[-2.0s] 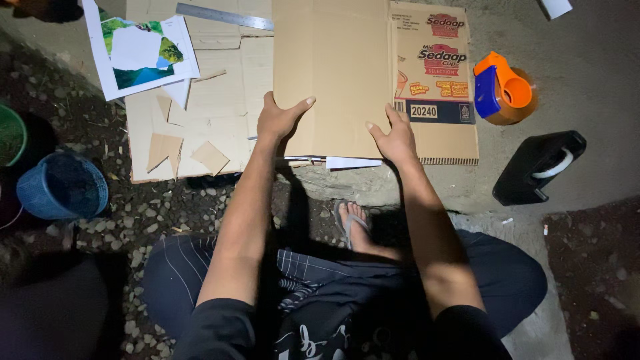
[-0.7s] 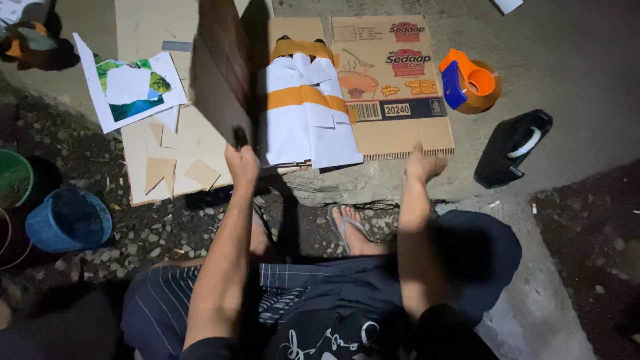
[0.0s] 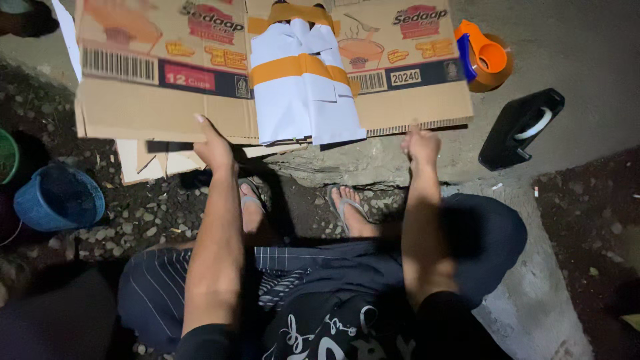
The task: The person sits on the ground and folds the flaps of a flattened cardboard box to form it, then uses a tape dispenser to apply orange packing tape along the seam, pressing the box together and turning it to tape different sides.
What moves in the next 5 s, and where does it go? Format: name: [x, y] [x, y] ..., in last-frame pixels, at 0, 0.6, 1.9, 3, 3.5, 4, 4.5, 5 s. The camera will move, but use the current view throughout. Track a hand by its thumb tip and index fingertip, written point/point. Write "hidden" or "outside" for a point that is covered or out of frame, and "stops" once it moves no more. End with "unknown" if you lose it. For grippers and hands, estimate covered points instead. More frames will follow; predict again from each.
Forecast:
flattened Sedaap cardboard box with taped white bundle: [295, 65] [287, 72] [286, 65] [289, 53] [281, 58] [249, 76] [250, 72] [242, 73]
left hand: [199, 115]/[209, 117] [205, 125]/[203, 123] [209, 127]/[206, 125] [211, 125]/[217, 131] [212, 128]/[219, 153] [301, 160]/[302, 144] [280, 161]/[293, 146] [299, 148]/[314, 128]
right hand: [412, 115]/[408, 131] [347, 147]/[355, 123] [404, 123]/[414, 126] [411, 70]/[411, 68] [391, 80]/[398, 80] [312, 113]/[325, 115] [313, 116]/[315, 123] [328, 103]/[336, 114]

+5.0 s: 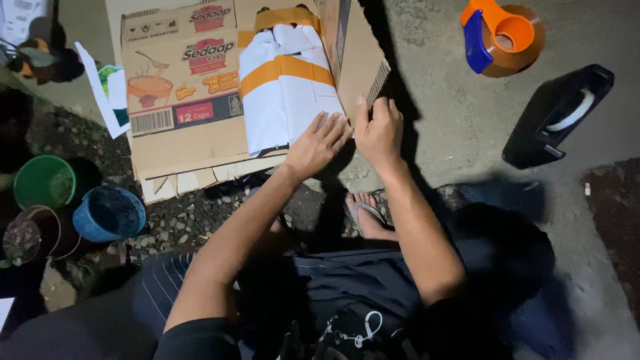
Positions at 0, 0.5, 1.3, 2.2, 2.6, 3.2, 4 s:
flattened Sedaap cardboard box with taped white bundle: [275, 80] [276, 74] [256, 62] [265, 62] [269, 63] [286, 58] [282, 49]
left hand: [335, 147]/[349, 126] [335, 150]/[348, 130] [350, 139]/[350, 131] [251, 42]/[290, 47] [292, 13]/[309, 30] [283, 71]/[297, 74] outside
right hand: [361, 100]/[370, 110] [363, 104]/[374, 115] [335, 110]/[315, 73] [343, 114]/[321, 81] [351, 116]/[330, 85] [358, 120]/[339, 87] [363, 122]/[346, 87]

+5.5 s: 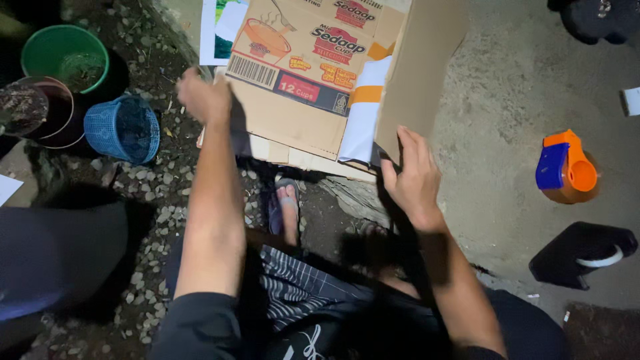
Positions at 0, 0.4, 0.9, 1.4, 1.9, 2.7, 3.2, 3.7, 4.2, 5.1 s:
flattened Sedaap cardboard box with taped white bundle: [355, 80] [349, 82] [350, 73] [351, 80] [360, 80] [358, 93] [358, 92] [359, 102] [357, 93] [350, 80]
left hand: [219, 75]/[193, 70] [260, 119]/[233, 118] [338, 60]/[337, 32] [382, 113]/[387, 84] [343, 86]/[343, 72] [365, 75]/[371, 64] [363, 76]/[368, 74] [357, 83]/[356, 98] [350, 112]/[356, 116] [330, 67]/[324, 32]
right hand: [387, 160]/[402, 128] [372, 157]/[385, 123] [365, 152]/[381, 119] [382, 169]/[397, 134] [386, 168]/[402, 136] [389, 186]/[413, 160] [369, 176]/[400, 144] [382, 187]/[403, 150] [374, 184]/[392, 152] [485, 221]/[507, 211]

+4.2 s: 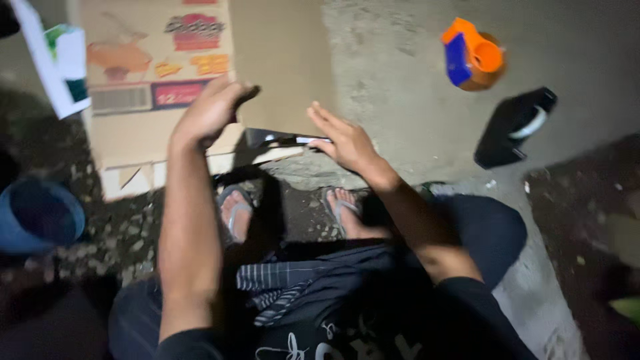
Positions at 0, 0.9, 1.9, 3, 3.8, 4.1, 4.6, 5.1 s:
flattened Sedaap cardboard box with taped white bundle: [245, 65] [231, 55] [238, 33] [256, 44] [307, 5] [306, 40] [286, 53] [282, 89]
left hand: [248, 88]/[259, 89] [199, 51]/[177, 16] [239, 118]/[224, 120] [259, 121]/[260, 121] [312, 102]/[301, 88] [265, 129]/[278, 103] [224, 42]/[217, 29] [233, 83]/[228, 72]
right hand: [309, 146]/[309, 108] [425, 132]/[440, 113] [301, 108]/[315, 46] [332, 89]/[313, 37] [376, 65]/[359, 20] [367, 73]/[360, 33] [371, 109]/[366, 71] [371, 145]/[366, 113]

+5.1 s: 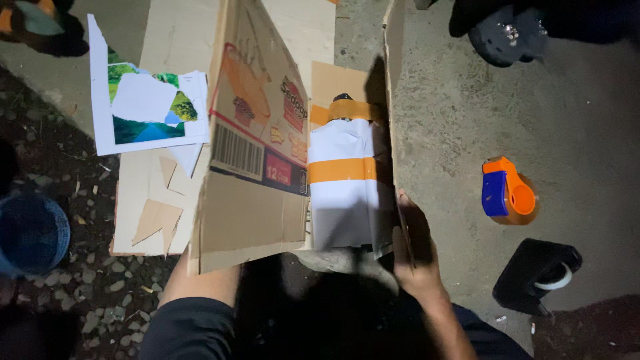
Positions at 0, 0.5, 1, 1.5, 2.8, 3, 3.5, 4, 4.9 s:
flattened Sedaap cardboard box with taped white bundle: [325, 150] [322, 141] [324, 141] [323, 134] [337, 130] [340, 130] [342, 137] [339, 141] [337, 147]
left hand: [277, 127]/[275, 115] [250, 134]/[248, 123] [213, 114]/[216, 105] [188, 121]/[207, 109] [297, 115]/[317, 110] [303, 109]/[323, 105] [305, 104]/[322, 101] [302, 112]/[318, 100] [301, 116]/[313, 96]
right hand: [398, 230]/[402, 201] [405, 214]/[409, 196] [431, 197]/[436, 183] [417, 181]/[412, 171] [344, 106]/[355, 74] [335, 109]/[346, 72] [323, 116]/[332, 76] [313, 114]/[321, 85] [315, 121]/[318, 95]

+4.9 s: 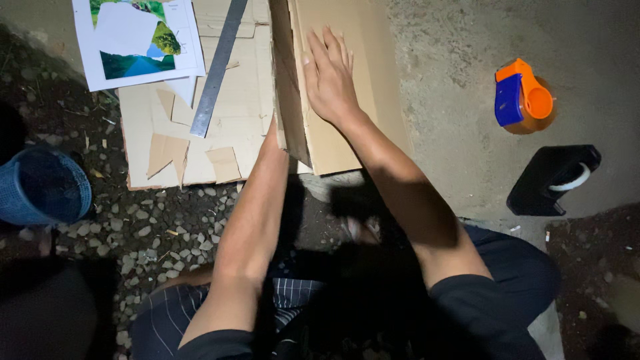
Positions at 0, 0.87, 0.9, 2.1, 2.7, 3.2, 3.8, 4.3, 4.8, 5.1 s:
flattened Sedaap cardboard box with taped white bundle: [335, 88] [317, 85] [316, 85] [324, 55] [340, 74] [348, 68] [323, 61] [314, 54] [292, 57] [286, 60]
left hand: [291, 55]/[303, 32] [259, 59]/[266, 35] [259, 59]/[266, 35] [278, 51]/[291, 34] [294, 28]/[300, 33] [303, 27]/[310, 23] [237, 42]/[260, 20] [205, 52]/[239, 8] [118, 22]/[119, 3] [208, 31]/[194, 20]
right hand: [307, 60]/[308, 28] [297, 78]/[317, 43] [297, 78]/[317, 43] [304, 70]/[320, 39] [334, 56]/[342, 30] [348, 131]/[347, 61] [354, 115]/[337, 59] [358, 112]/[341, 58] [354, 116]/[336, 62] [347, 122]/[329, 69]

